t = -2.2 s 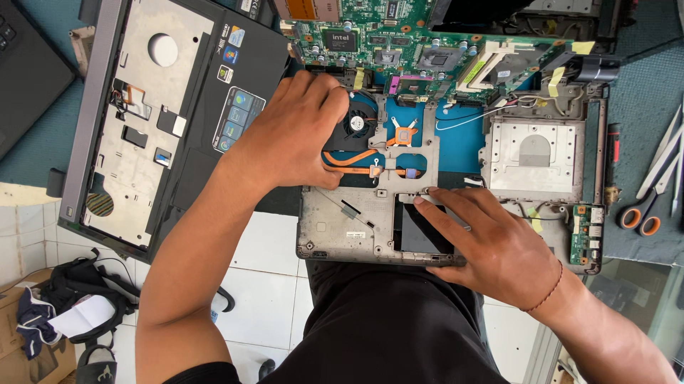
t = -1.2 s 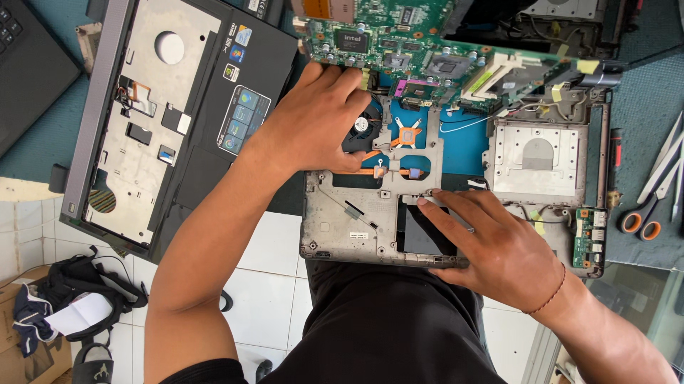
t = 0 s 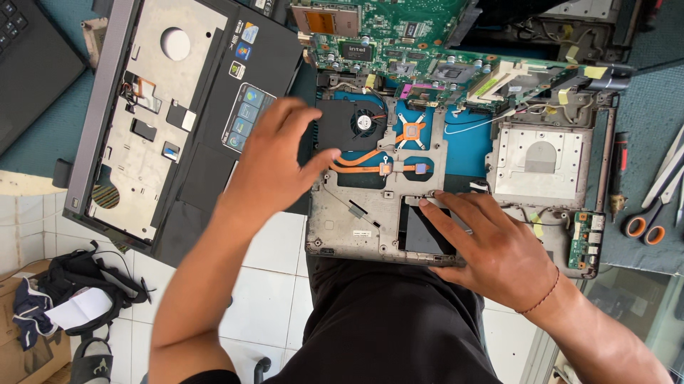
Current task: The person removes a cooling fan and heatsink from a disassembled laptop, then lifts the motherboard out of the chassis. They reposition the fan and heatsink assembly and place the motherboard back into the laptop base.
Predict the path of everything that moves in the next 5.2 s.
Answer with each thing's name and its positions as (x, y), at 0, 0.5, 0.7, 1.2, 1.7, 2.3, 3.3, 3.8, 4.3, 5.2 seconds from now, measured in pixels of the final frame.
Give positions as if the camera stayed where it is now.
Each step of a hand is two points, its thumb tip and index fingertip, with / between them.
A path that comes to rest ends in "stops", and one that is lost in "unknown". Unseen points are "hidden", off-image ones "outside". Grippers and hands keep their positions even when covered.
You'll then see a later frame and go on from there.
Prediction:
black cooling fan with copper heatsink: (361, 132) (359, 134) (359, 133) (359, 133) (357, 132) (355, 114) (355, 114) (356, 131) (357, 129) (349, 135)
green laptop motherboard: (425, 53) (425, 53) (425, 53) (425, 53) (425, 53) (399, 167) (399, 138) (413, 67) (410, 52) (397, 60)
left hand: (337, 155)/(322, 116) (326, 152)/(320, 118) (325, 151)/(321, 118) (325, 150)/(318, 114) (328, 145)/(319, 110) (290, 136)/(318, 108) (335, 118)/(343, 116) (312, 118)/(314, 99) (315, 117)/(320, 100) (321, 84)/(296, 36)
right hand: (434, 272)/(424, 207) (433, 269)/(424, 209) (433, 269)/(423, 209) (433, 268)/(422, 208) (432, 266)/(420, 208) (417, 272)/(429, 191) (499, 153)/(522, 135) (517, 102)/(522, 85) (520, 89)/(526, 69) (459, 88)/(449, 96)

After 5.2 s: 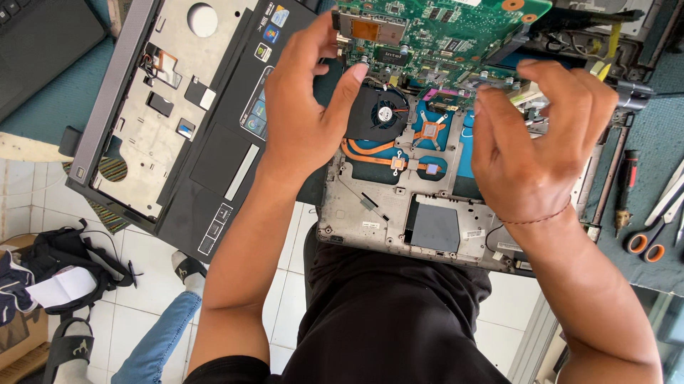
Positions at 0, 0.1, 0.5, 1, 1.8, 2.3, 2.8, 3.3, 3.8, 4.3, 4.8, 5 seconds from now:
black cooling fan with copper heatsink: (378, 124) (378, 124) (378, 122) (380, 125) (378, 123) (375, 124) (369, 122) (347, 120) stops
left hand: (358, 69)/(337, 19) (358, 68)/(333, 18) (368, 143)/(362, 89) (372, 154)/(381, 93) (338, 115)/(340, 95) (335, 122)/(342, 93) (325, 131)/(333, 107) (335, 137)/(334, 114) (335, 139)/(333, 117) (334, 141)/(334, 117) (336, 132)/(336, 113) (335, 130)/(337, 109)
right hand: (497, 84)/(485, 91) (484, 85)/(479, 85) (491, 77)/(488, 80) (504, 78)/(505, 70) (512, 79)/(512, 80) (450, 89)/(466, 75) (393, 104)/(394, 88) (355, 133)/(349, 103) (351, 142)/(348, 87) (346, 143)/(348, 97) (353, 143)/(348, 90) (353, 143)/(353, 91)

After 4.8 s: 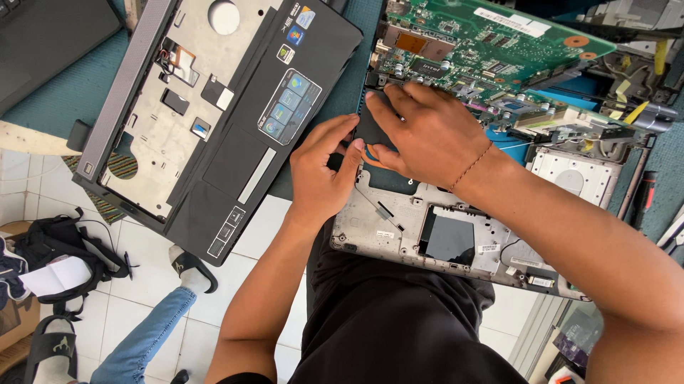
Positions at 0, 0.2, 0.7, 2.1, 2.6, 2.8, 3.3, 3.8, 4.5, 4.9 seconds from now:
black cooling fan with copper heatsink: (374, 130) (374, 129) (375, 129) (383, 135) (384, 135) (383, 136) (380, 130) (376, 126) (375, 125) (388, 127)
left hand: (359, 140)/(360, 120) (358, 138)/(361, 116) (361, 136)/(361, 113) (369, 102)/(366, 80) (370, 100)/(365, 88) (367, 99)/(365, 90) (366, 123)/(351, 78) (363, 132)/(352, 86) (368, 126)/(365, 91) (379, 138)/(374, 82)
right hand: (373, 150)/(371, 96) (372, 150)/(376, 97) (373, 143)/(376, 103) (373, 148)/(375, 96) (372, 147)/(371, 95) (376, 147)/(371, 96) (369, 149)/(377, 88) (369, 146)/(376, 91) (380, 143)/(379, 103) (389, 147)/(404, 101)

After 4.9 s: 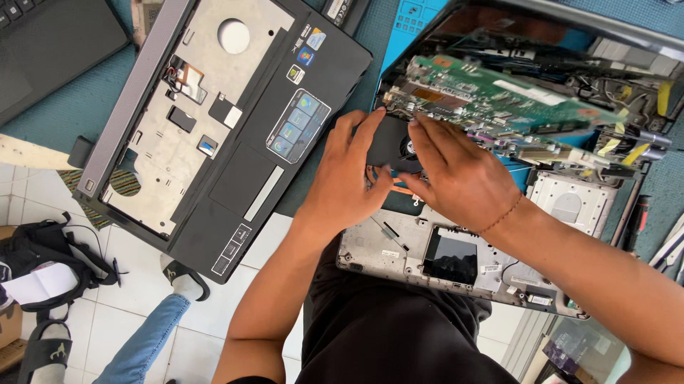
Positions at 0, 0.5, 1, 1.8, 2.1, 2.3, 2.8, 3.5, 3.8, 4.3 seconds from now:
black cooling fan with copper heatsink: (395, 150) (409, 153) (411, 155) (411, 154) (413, 153) (414, 154) (414, 154) (424, 163) stops
left hand: (387, 161)/(385, 108) (380, 170)/(388, 120) (379, 173)/(398, 119) (387, 174)/(394, 119) (388, 175)/(380, 128) (388, 166)/(378, 122) (382, 170)/(377, 143) (405, 112)/(397, 72) (412, 111)/(401, 87) (407, 99)/(397, 78)
right hand: (396, 170)/(412, 127) (433, 178)/(432, 153) (493, 137)/(525, 137) (506, 129)/(529, 138) (507, 129)/(528, 138) (506, 128)/(526, 138) (506, 129)/(526, 138) (516, 134)/(564, 136) (510, 139)/(546, 145) (522, 152)/(560, 146)

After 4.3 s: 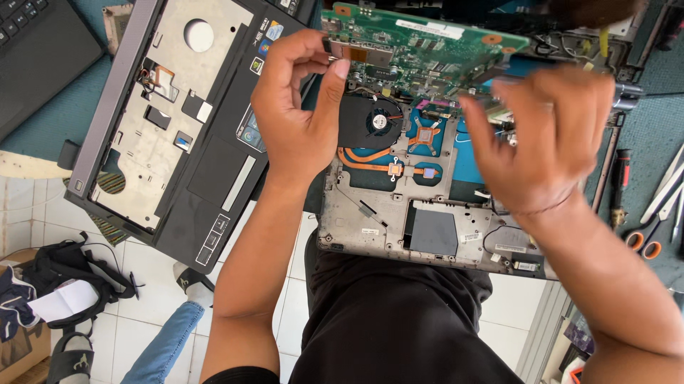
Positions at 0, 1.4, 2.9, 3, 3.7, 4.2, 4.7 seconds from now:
black cooling fan with copper heatsink: (374, 131) (353, 133) (354, 128) (356, 129) (353, 129) (355, 127) (349, 129)
green laptop motherboard: (425, 62) (439, 67) (443, 63) (450, 65) (442, 58) (445, 60) (444, 63)
left hand: (339, 63)/(327, 44) (341, 62)/(330, 52) (336, 59)/(334, 49) (338, 59)/(337, 50) (334, 55)/(333, 44) (339, 58)/(334, 45) (336, 65)/(335, 56)
right hand: (458, 104)/(495, 93) (352, 142)/(345, 117) (350, 147)/(343, 86) (350, 149)/(344, 87) (345, 155)/(356, 83) (344, 153)/(346, 83) (343, 149)/(350, 89)

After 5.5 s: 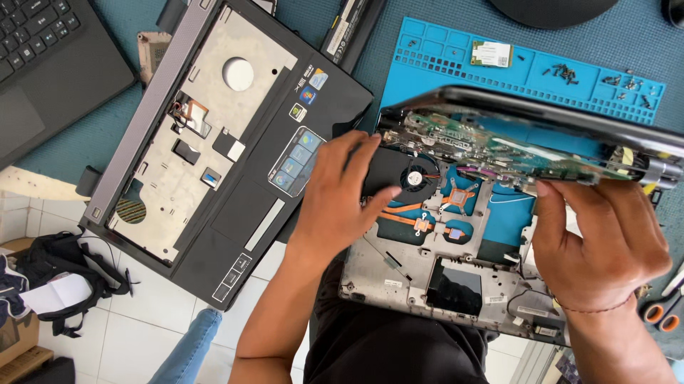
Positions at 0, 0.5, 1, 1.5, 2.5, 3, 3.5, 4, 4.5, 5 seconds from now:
green laptop motherboard: (497, 153) (489, 175) (492, 174) (496, 172) (495, 145) stops
left hand: (397, 187)/(379, 139) (387, 201)/(380, 145) (390, 191)/(371, 161) (394, 200)/(382, 157) (370, 201)/(380, 160) (364, 198)/(383, 186) (366, 199)/(380, 167) (373, 195)/(397, 154) (345, 178)/(389, 176) (373, 192)/(377, 189)

